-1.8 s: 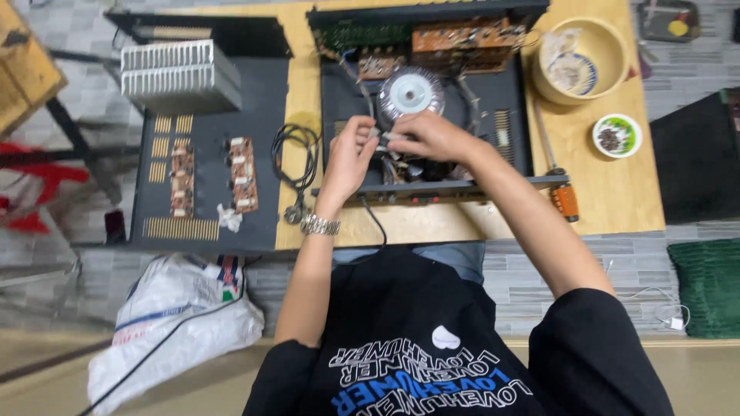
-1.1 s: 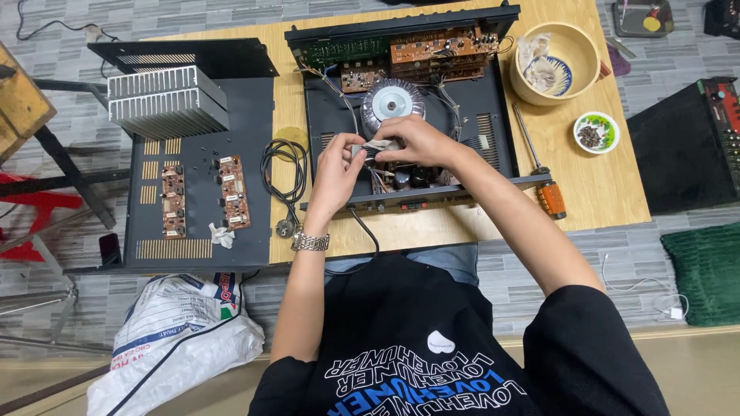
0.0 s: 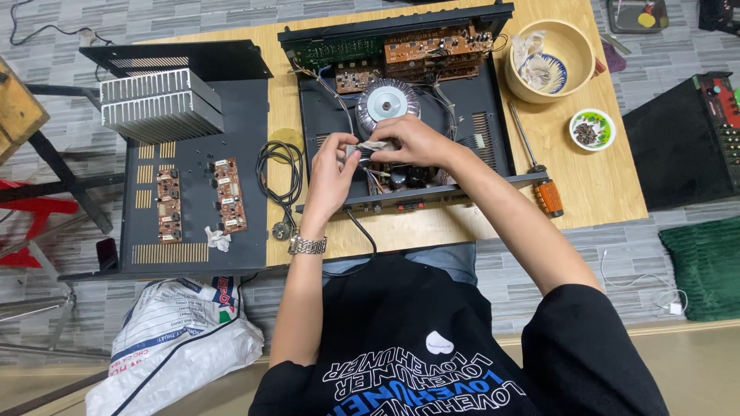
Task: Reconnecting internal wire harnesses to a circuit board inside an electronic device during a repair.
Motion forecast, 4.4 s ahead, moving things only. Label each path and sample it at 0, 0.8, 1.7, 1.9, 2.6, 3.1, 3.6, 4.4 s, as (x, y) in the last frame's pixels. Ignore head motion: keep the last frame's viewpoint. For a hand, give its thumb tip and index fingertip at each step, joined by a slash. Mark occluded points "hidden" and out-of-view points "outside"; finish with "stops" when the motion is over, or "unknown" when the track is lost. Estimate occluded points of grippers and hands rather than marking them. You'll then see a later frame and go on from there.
crumpled white wipe: (375, 146) (374, 146) (372, 162) (371, 162) (374, 139) (386, 134) (374, 159) (381, 165)
right hand: (371, 159)/(368, 151) (371, 158)/(368, 154) (378, 165)/(377, 160) (376, 164)/(377, 159) (376, 137)/(383, 136) (379, 139)/(384, 133) (374, 161)/(368, 153) (373, 163)/(376, 161)

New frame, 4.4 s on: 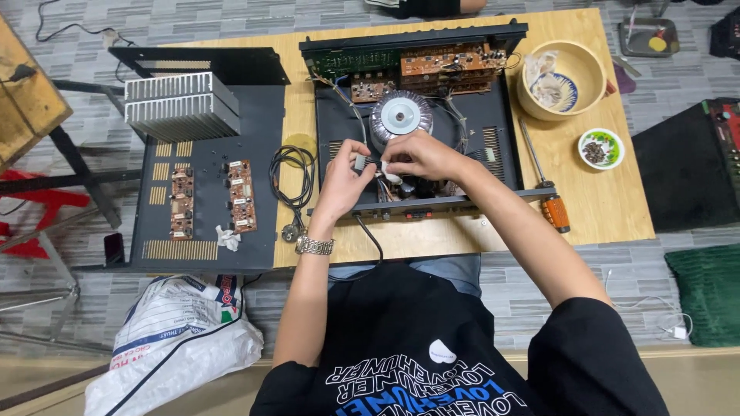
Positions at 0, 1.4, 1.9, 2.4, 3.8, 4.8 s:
crumpled white wipe: (391, 173) (391, 168) (384, 156) (387, 170) (385, 165) (381, 163)
left hand: (373, 169)/(367, 157) (374, 158)/(369, 147) (371, 156)/(368, 152) (376, 158)/(374, 153) (361, 152)/(365, 149) (365, 154)/(372, 155)
right hand: (383, 171)/(386, 169) (385, 164)/(388, 160) (381, 157)/(384, 149) (381, 172)/(388, 166) (378, 167)/(388, 162) (374, 165)/(390, 167)

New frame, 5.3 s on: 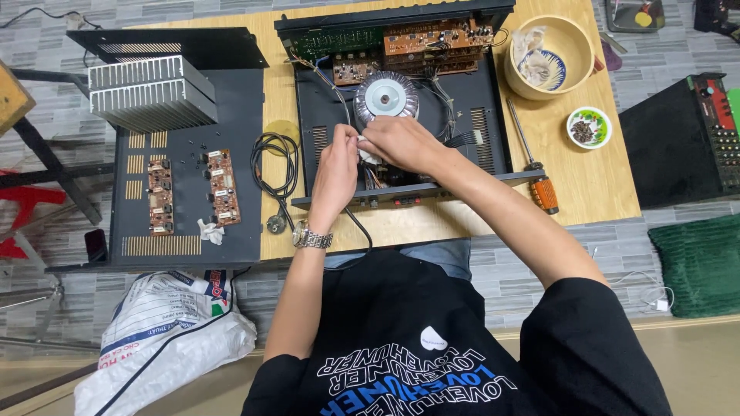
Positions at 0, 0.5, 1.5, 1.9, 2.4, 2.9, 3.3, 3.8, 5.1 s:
crumpled white wipe: (365, 150) (368, 151) (366, 150) (366, 147) (367, 146) (366, 147) (367, 137) (371, 117) (377, 126)
left hand: (350, 141)/(357, 142) (349, 141)/(358, 141) (351, 144)/(358, 143) (350, 144)/(356, 141) (348, 145)/(354, 143) (348, 145)/(354, 143) (348, 145)/(358, 141) (357, 145)/(360, 131) (365, 146)/(363, 131)
right hand: (361, 143)/(378, 147) (361, 142)/(376, 142) (362, 138)/(378, 147) (363, 138)/(380, 145) (363, 136)/(383, 142) (363, 137)/(383, 143) (370, 128)/(388, 136) (373, 113)/(380, 115) (370, 138)/(378, 130)

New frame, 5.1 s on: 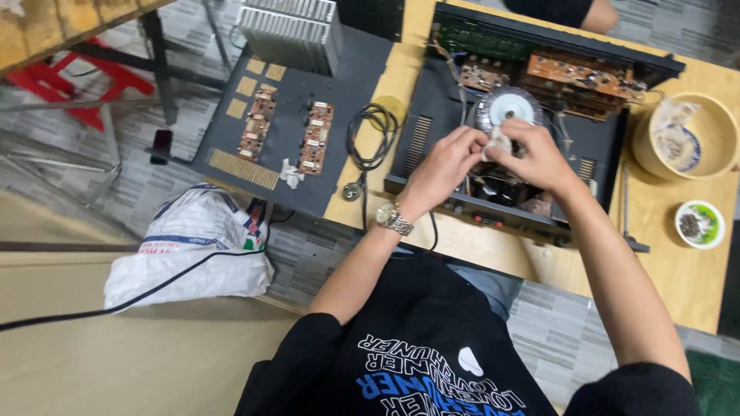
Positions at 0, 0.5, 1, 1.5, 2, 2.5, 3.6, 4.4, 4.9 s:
crumpled white wipe: (498, 142) (497, 145) (490, 141) (496, 143) (479, 146) (503, 149) hidden hidden hidden
left hand: (482, 157)/(490, 143) (478, 158)/(487, 138) (477, 159)/(482, 135) (483, 159)/(488, 134) (468, 158)/(473, 137) (480, 156)/(472, 143) (484, 158)/(483, 144) (489, 161)/(487, 145) (481, 158)/(481, 141)
right hand: (486, 151)/(497, 147) (480, 152)/(500, 155) (481, 148)/(502, 143) (500, 134)/(506, 144) (479, 151)/(479, 140) (491, 138)/(498, 143) (481, 171)/(493, 165) (490, 158)/(505, 162) (488, 151)/(494, 154)

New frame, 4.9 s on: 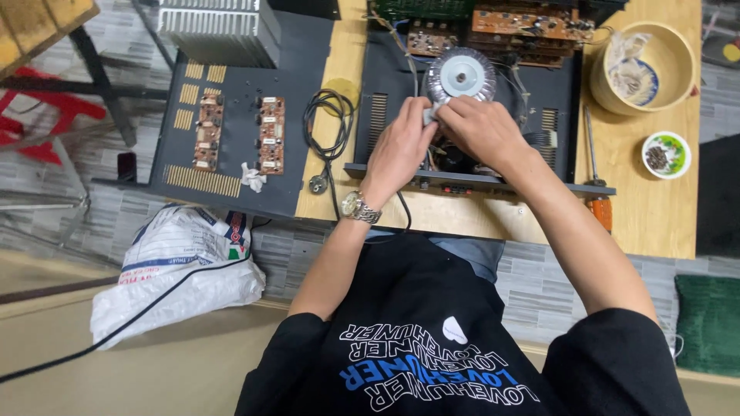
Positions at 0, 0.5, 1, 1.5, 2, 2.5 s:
grey connector with black ribbon wires: (428, 116) (430, 111) (433, 114) (423, 113) (414, 113) (407, 113)
left hand: (435, 126)/(432, 108) (432, 122)/(431, 101) (430, 124)/(430, 105) (441, 137)/(438, 105) (427, 122)/(437, 113) (342, 72)/(344, 74)
right hand: (444, 117)/(450, 119) (449, 134)/(454, 120) (453, 131)/(457, 126) (447, 116)/(453, 102) (453, 120)/(456, 118) (542, 131)/(519, 157)

